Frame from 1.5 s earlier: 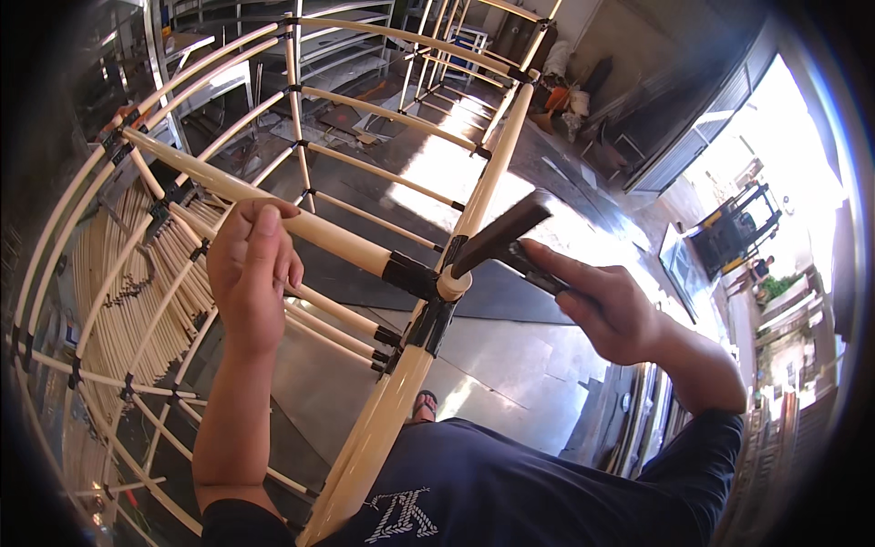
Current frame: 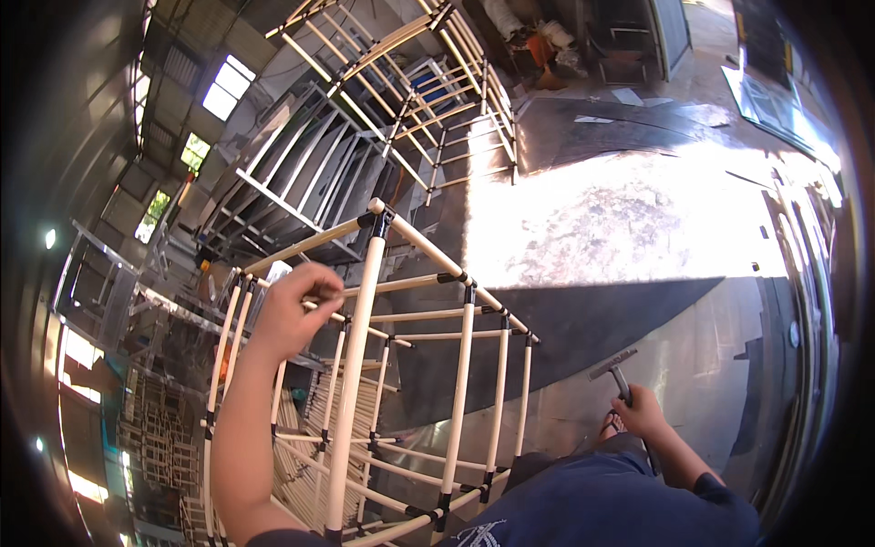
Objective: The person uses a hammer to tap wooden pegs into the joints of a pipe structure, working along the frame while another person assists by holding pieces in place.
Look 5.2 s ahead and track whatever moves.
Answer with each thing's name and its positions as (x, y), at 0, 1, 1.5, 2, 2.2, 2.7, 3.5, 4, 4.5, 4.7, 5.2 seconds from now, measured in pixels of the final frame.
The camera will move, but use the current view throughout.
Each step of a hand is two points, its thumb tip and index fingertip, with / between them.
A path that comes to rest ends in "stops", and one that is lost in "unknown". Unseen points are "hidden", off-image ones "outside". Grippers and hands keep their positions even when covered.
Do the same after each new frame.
metal hammer: (619, 376) (540, 349) (512, 492) outside outside hidden hidden hidden hidden hidden hidden
left hand: (337, 305)/(335, 290) (460, 394)/(454, 388) outside unknown
right hand: (614, 402)/(624, 403) (551, 344)/(546, 335) (522, 484)/(512, 479) outside outside unknown

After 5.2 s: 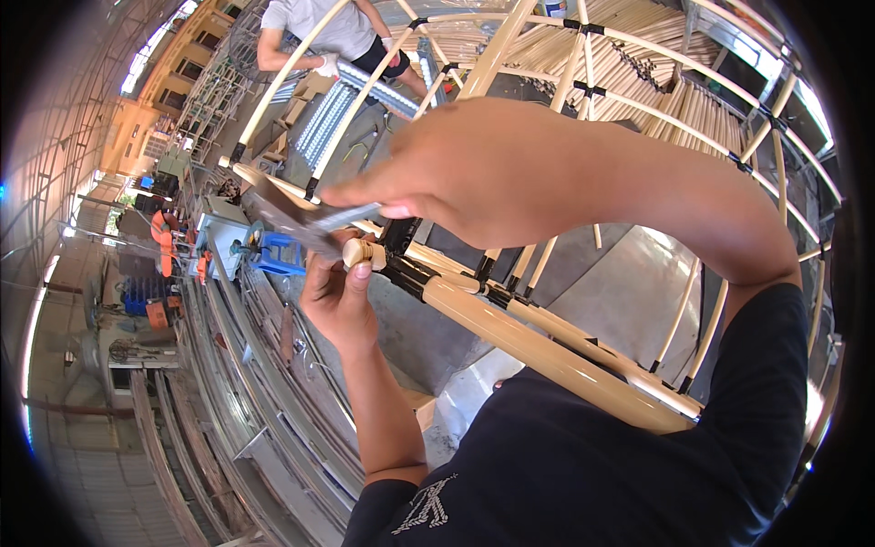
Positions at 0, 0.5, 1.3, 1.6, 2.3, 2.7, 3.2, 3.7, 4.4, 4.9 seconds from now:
metal hammer: (328, 219) (295, 190) (327, 184) (331, 195) (378, 198) (367, 177) (363, 207) (324, 132) (401, 252) (637, 236)
beige pipe end cap: (357, 252) (355, 255) (365, 250) (365, 251) (369, 252) (368, 253) (370, 251) (371, 248) (373, 245) (384, 240)
left hand: (365, 262)/(349, 237) (382, 263)/(352, 236) (400, 260)/(306, 223) (400, 258)/(306, 223) (402, 258)/(308, 223) (405, 259)/(310, 224) (405, 257)/(311, 222) (404, 254)/(310, 221) (403, 261)/(358, 222) (477, 363)/(469, 346)
right hand: (402, 205)/(357, 199) (385, 191)/(318, 170) (404, 192)/(342, 174) (402, 202)/(343, 186) (438, 192)/(372, 165) (434, 181)/(367, 160) (422, 205)/(362, 185) (393, 168)/(337, 136) (454, 298)/(423, 234) (608, 207)/(621, 224)

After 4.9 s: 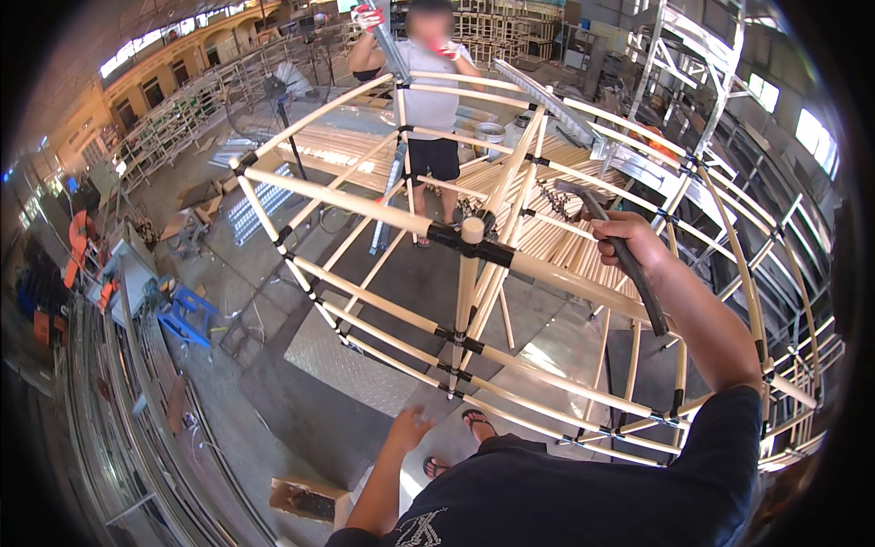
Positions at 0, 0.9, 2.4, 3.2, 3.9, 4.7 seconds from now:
metal hammer: (608, 232) (591, 269) (609, 272) (609, 251) (360, 342) (253, 126)
left hand: (432, 425)/(418, 412) (385, 470)/(384, 471) (392, 495)/(389, 499) (390, 486)/(388, 487) (369, 501)/(372, 504) (262, 433)/(266, 437)
right hand: (594, 219)/(599, 230) (582, 268)/(569, 267) (583, 277)/(573, 279) (598, 240)/(585, 237) (359, 357)/(373, 363) (251, 147)/(264, 138)

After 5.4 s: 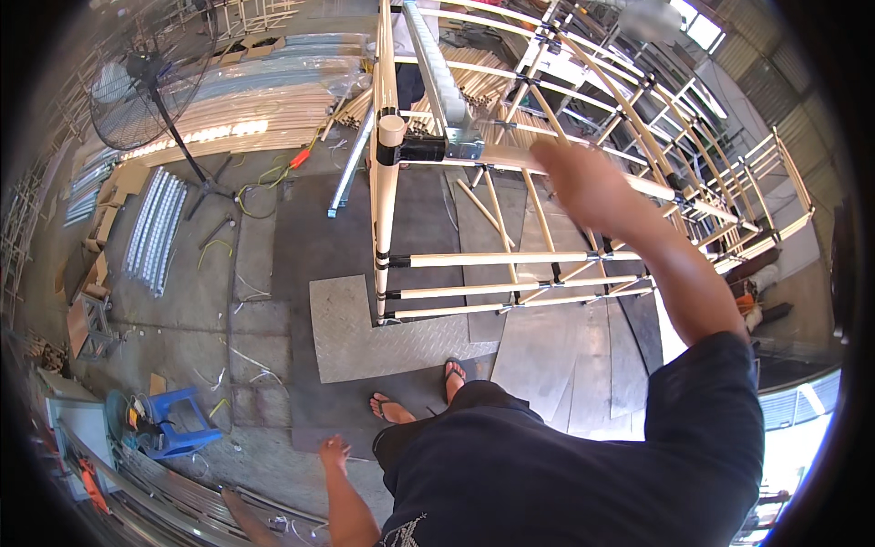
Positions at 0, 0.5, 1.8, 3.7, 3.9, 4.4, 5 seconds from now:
metal hammer: (513, 153) (553, 125) (541, 108) (359, 377) (391, 368) (410, 498) (370, 515)
short square metal tube: hidden hidden hidden outside outside outside (348, 535)
left hand: (336, 436)/(336, 437) (351, 437)/(351, 438) (330, 425)/(331, 427) (472, 485)/(472, 487) (476, 533)/(471, 536) outside (364, 534)/(362, 528)
right hand: (557, 134)/(557, 138) (552, 128)/(560, 146) (534, 132)/(550, 158) (370, 372)/(374, 361) (398, 364)/(393, 351) (423, 497)/(415, 485) (376, 516)/(375, 502)

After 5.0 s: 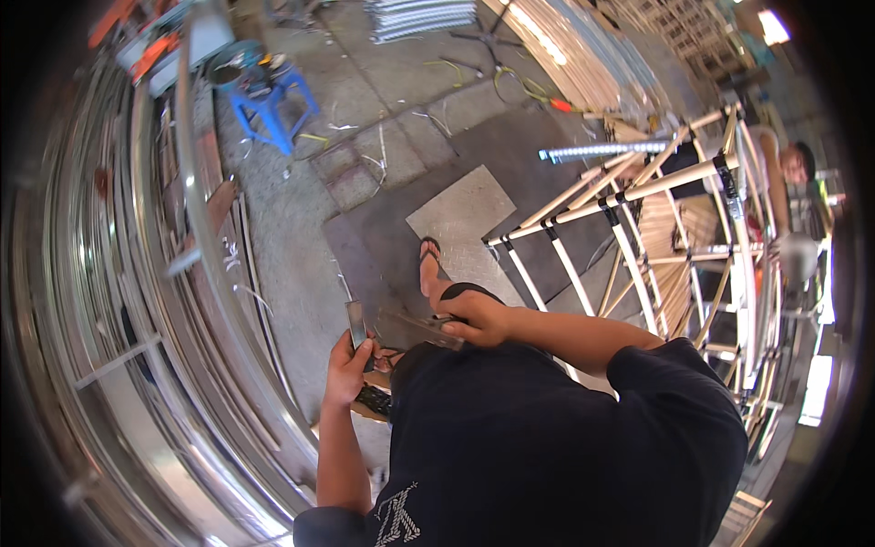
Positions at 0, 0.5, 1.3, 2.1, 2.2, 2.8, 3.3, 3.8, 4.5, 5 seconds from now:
metal hammer: (431, 328) (446, 149) (533, 195) (611, 171) (616, 165) (713, 86) (775, 174) (771, 171) (760, 140) (764, 135)
short square metal tube: (357, 325) (398, 153) (480, 64) (524, 91) (531, 90) (662, 93) (748, 104) (752, 133) stops
left hand: (369, 341)/(372, 336) (404, 163)/(403, 174) (478, 75)/(465, 68) (523, 93)/(515, 91) (527, 92)/(520, 90) (662, 96)/(664, 103) (747, 112)/(749, 114) (747, 136)/(747, 135) stops
right hand: (443, 333)/(445, 325) (461, 157)/(465, 165) (529, 187)/(520, 196) (606, 160)/(598, 173) (610, 151)/(601, 162) (721, 92)/(725, 95) (775, 179)/(782, 181) (770, 177)/(775, 181) (755, 142)/(758, 145) (760, 139)/(761, 140)

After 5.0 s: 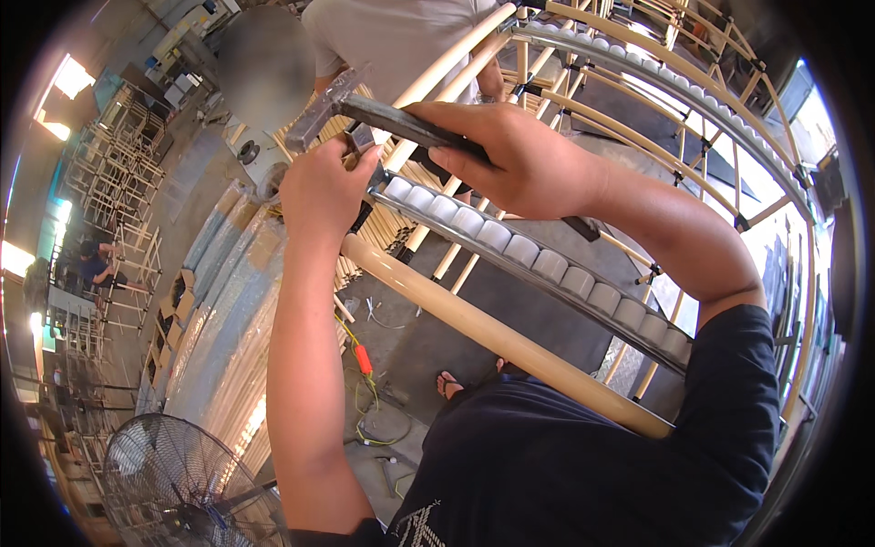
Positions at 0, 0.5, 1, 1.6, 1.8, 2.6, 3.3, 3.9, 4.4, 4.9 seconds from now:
metal hammer: (386, 118) (417, 97) (497, 74) (421, 93) (450, 76) (458, 126) (438, 134) (460, 132) (440, 209) hidden
short square metal tube: (360, 142) (359, 142) (359, 135) (364, 140) (359, 137) (293, 231) (282, 233) (341, 174) (340, 172) (344, 178)
left hand: (378, 150)/(354, 152) (378, 150)/(352, 155) (378, 146)/(353, 152) (381, 150)/(358, 157) (377, 144)/(355, 153) (302, 228)/(322, 209) (278, 255)/(312, 219) (342, 183)/(368, 173) (365, 183)/(379, 164) (380, 192)/(385, 166)
right hand: (444, 157)/(423, 137) (446, 137)/(445, 131) (451, 85)/(457, 88) (453, 137)/(454, 125) (472, 118)/(469, 113) (468, 144)/(480, 146) (455, 151)/(468, 155) (475, 150)/(484, 149) (457, 213)/(475, 226) (454, 236)/(465, 245)

